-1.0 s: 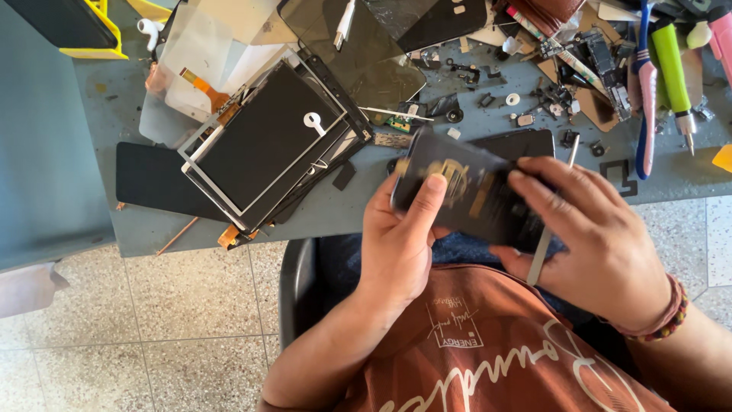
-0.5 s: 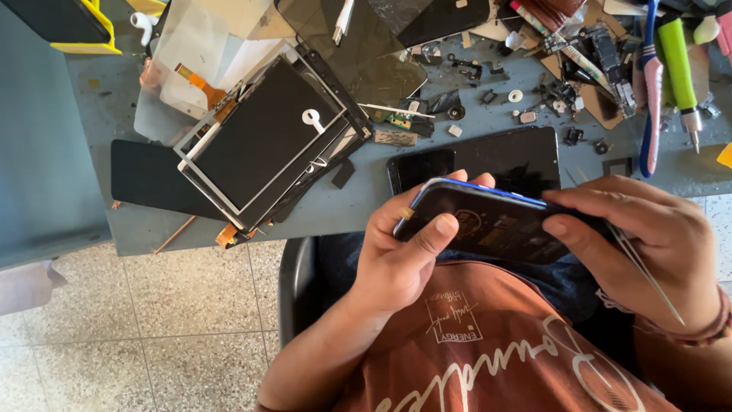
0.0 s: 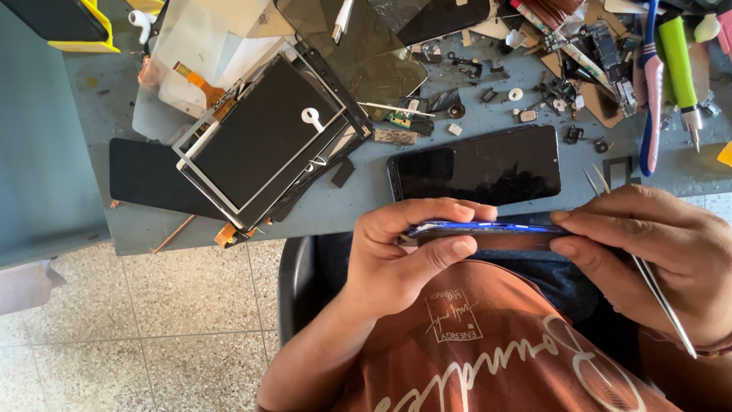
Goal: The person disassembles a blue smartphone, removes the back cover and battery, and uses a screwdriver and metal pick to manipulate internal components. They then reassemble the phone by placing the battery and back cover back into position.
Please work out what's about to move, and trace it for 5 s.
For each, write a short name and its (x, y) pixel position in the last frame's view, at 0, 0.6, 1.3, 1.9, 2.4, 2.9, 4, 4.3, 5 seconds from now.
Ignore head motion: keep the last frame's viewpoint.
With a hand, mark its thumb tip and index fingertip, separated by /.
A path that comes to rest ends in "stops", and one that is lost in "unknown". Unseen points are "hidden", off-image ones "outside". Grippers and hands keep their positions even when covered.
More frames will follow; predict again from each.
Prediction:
black smartphone body with printed screen film: (492, 239) (449, 234) (419, 212) (415, 197) (453, 191) (458, 197) (453, 201) (449, 204) (475, 206)
blue phone back cover: (492, 227) (487, 215) (440, 220) (399, 224) (450, 214) (455, 221) (450, 222) (441, 221) (469, 207)
metal tweezers: (643, 265) (593, 271) (576, 89) (570, 106) stops
left hand: (464, 244)/(466, 217) (363, 203)/(433, 143) (317, 174)/(402, 141) (305, 168)/(387, 133) (365, 179)/(387, 145) (371, 183)/(394, 149) (365, 178)/(396, 144) (391, 174)/(404, 139) (486, 206)/(438, 136)
right hand: (560, 241)/(563, 216) (516, 248)/(499, 228) (567, 111)/(586, 92) (463, 292)/(490, 251) (535, 219)/(603, 213) (521, 213)/(596, 221) (525, 240)/(573, 223) (531, 266)/(507, 208) (536, 274)/(510, 222)

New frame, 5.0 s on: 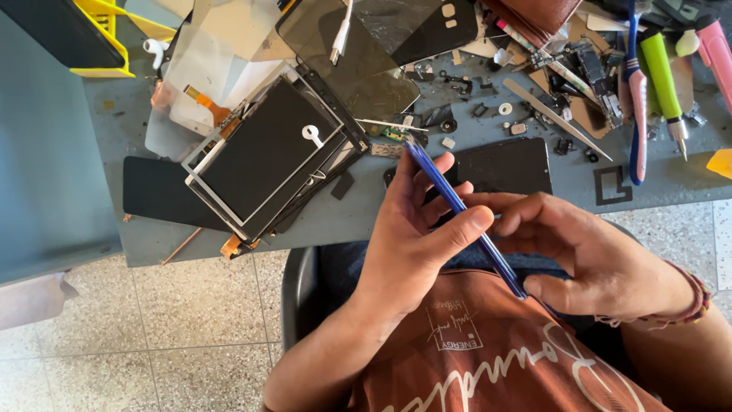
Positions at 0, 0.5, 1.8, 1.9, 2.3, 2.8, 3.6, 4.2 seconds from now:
black smartphone body with printed screen film: (470, 216) (473, 214) (520, 207) (518, 210) (499, 200) (485, 196) (453, 204) (496, 259)
blue phone back cover: (464, 217) (465, 214) (436, 222) (437, 223) (456, 229) (468, 219) (445, 204) (487, 258)
left hand: (479, 217)/(434, 149) (491, 216)/(451, 145) (442, 241)/(418, 141) (442, 240)/(418, 141) (471, 243)/(440, 143) (490, 234)/(426, 139) (484, 234)/(445, 156) (494, 295)/(506, 225)
right hand: (532, 282)/(506, 232) (531, 293)/(499, 217) (564, 258)/(534, 210) (559, 261)/(533, 207) (532, 256)/(518, 219) (508, 264)/(499, 200) (470, 314)/(459, 241) (526, 260)/(511, 213)

